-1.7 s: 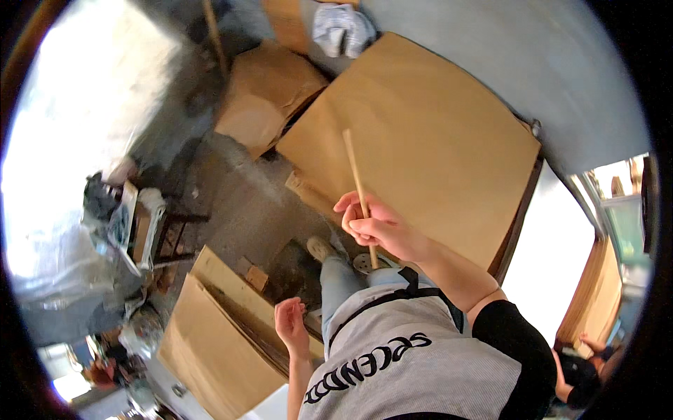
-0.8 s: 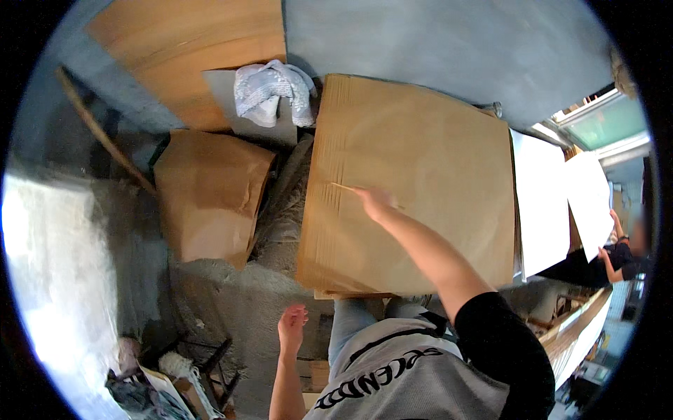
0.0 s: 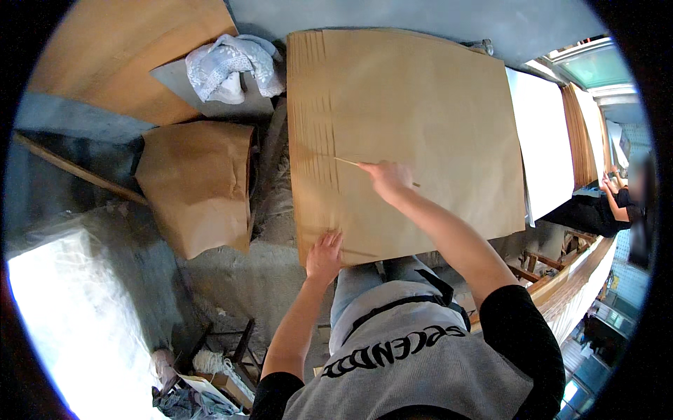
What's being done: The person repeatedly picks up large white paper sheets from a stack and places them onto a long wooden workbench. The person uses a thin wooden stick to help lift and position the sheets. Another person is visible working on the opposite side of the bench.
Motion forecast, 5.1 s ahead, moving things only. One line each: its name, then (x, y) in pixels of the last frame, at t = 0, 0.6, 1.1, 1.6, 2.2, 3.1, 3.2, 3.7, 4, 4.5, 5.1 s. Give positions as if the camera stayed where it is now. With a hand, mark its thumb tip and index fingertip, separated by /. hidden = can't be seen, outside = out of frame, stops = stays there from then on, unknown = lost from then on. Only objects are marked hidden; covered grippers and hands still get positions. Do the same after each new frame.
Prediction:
thin wooden stick: (376, 171) (403, 191) (433, 204) (456, 256) (474, 238) (476, 232) (473, 233) (524, 240) (524, 230) (558, 216) (405, 223)
large white paper sheet: (543, 142) (543, 142) (543, 142) (543, 142) (543, 142) (543, 142) (543, 142) (543, 142) (544, 161) (559, 152) (471, 172)
bunch of brown kraft paper sheets: (415, 145) (415, 145) (418, 162) (426, 171) (429, 153) (420, 162) (430, 160) (420, 156) (418, 153) (416, 148) (347, 179)
left hand: (338, 251)/(342, 233) (324, 224)/(320, 216) (339, 215)/(335, 211) (393, 244)/(395, 245) (375, 258)/(372, 259) (365, 234)/(367, 238) (360, 238)/(363, 243) (362, 247)/(365, 253) (365, 249)/(367, 254) (377, 254)/(379, 257) (393, 254)/(395, 257)
right hand: (379, 173)/(363, 166) (402, 193)/(391, 185) (426, 202)/(423, 198) (445, 268)/(440, 268) (472, 240)/(470, 243) (474, 218)/(473, 225) (469, 226)/(469, 234) (521, 234)/(519, 236) (521, 228)/(522, 228) (557, 212)/(553, 211) (409, 235)/(408, 228)

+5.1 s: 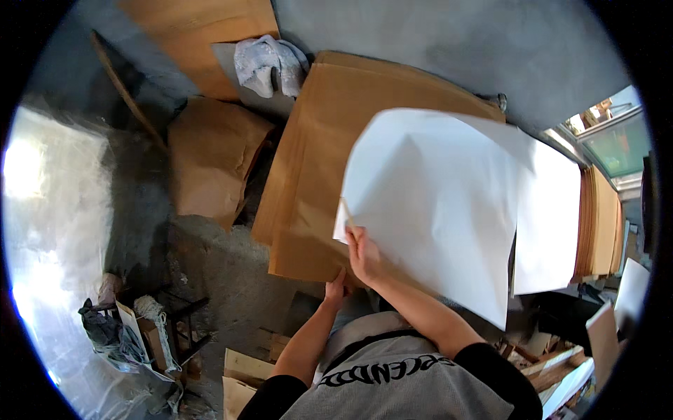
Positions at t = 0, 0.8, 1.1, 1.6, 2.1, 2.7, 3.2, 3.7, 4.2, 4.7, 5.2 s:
thin wooden stick: (352, 226) (456, 296) (473, 296) (481, 299) (484, 300) (467, 308) (456, 302) (448, 294) (452, 291) (522, 359) hidden
large white paper sheet: (436, 199) (422, 199) (426, 203) (402, 201) (401, 203) (408, 211) (422, 211) (438, 211) (442, 211) (528, 257) hidden
bunch of brown kraft paper sheets: (321, 178) (291, 189) (287, 196) (287, 207) (290, 212) (289, 187) (280, 172) (277, 166) (304, 124) (515, 216) hidden
left hand: (343, 269)/(346, 274) (332, 288)/(332, 289) (302, 255)/(305, 260) (305, 272)/(303, 277) (304, 267)/(308, 270) (313, 264)/(317, 269) (297, 269)/(302, 275) (284, 268)/(289, 273) (300, 210)/(306, 221) unknown
right hand: (351, 238)/(354, 232) (462, 285)/(457, 285) (474, 284)/(470, 289) (478, 291)/(476, 294) (482, 291)/(479, 294) (471, 293)/(465, 299) (453, 297)/(447, 302) (444, 296)/(438, 302) (449, 284)/(440, 293) (525, 350)/(515, 346) unknown

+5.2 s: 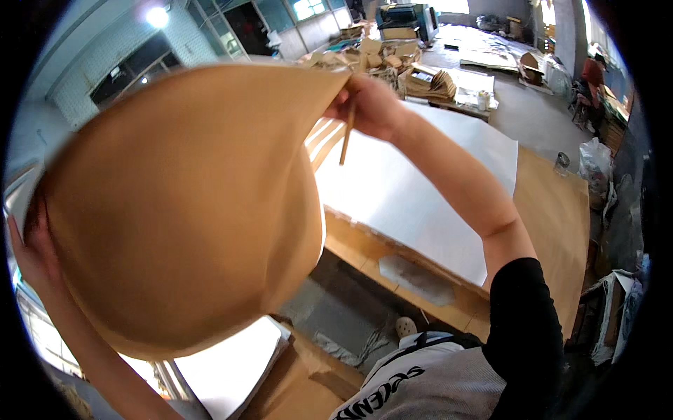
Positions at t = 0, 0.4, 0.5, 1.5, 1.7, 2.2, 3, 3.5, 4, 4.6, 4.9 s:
thin wooden stick: (349, 121) (421, 203) (429, 213) (484, 296) (486, 297) (485, 297) (492, 298) (483, 293) (486, 299) (477, 295) (476, 292)
large white paper sheet: (32, 184) (190, 165) (221, 164) (426, 174) (424, 175) (413, 176) (415, 178) (413, 180) (417, 176) (430, 198) (419, 197)
bunch of brown kraft paper sheets: (184, 210) (360, 63) (377, 54) (343, 142) (343, 141) (335, 145) (335, 152) (335, 152) (340, 143) (343, 146) (347, 142)
right hand: (338, 74)/(346, 93) (588, 77)/(583, 59) (606, 109)/(605, 92) (491, 281)/(489, 281) (492, 284)/(489, 282) (492, 281)/(489, 281) (497, 282)/(494, 282) (490, 277)/(487, 276) (491, 283)/(490, 283) (486, 279)/(485, 278) (483, 278)/(481, 279)

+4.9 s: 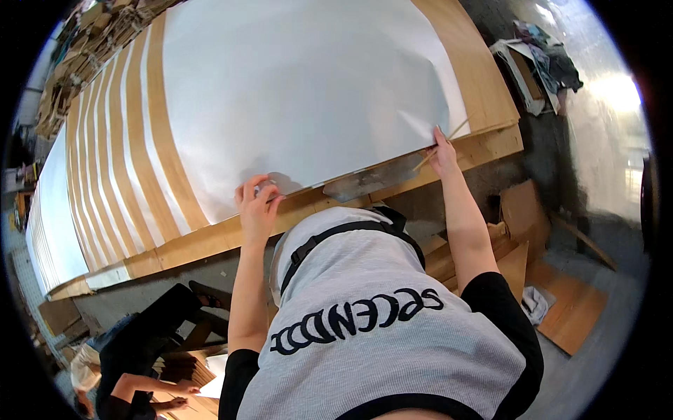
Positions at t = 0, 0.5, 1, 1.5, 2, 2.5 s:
thin wooden stick: (441, 145) (457, 147) (454, 148) (422, 180) (444, 275) hidden
large white paper sheet: (305, 100) (323, 92) (340, 75) (304, 90) stops
bunch of brown kraft paper sheets: (165, 131) (174, 108) (183, 93) (171, 128) hidden hidden
left hand: (279, 198)/(274, 193) (277, 199)/(271, 195) (268, 205)/(263, 200) (345, 202)/(335, 196) (452, 291)/(448, 289) (507, 265)/(505, 266)
right hand: (438, 128)/(432, 129) (453, 133)/(445, 139) (447, 141)/(444, 150) (425, 186)/(428, 186) (449, 272)/(442, 277) (489, 278)/(486, 278)

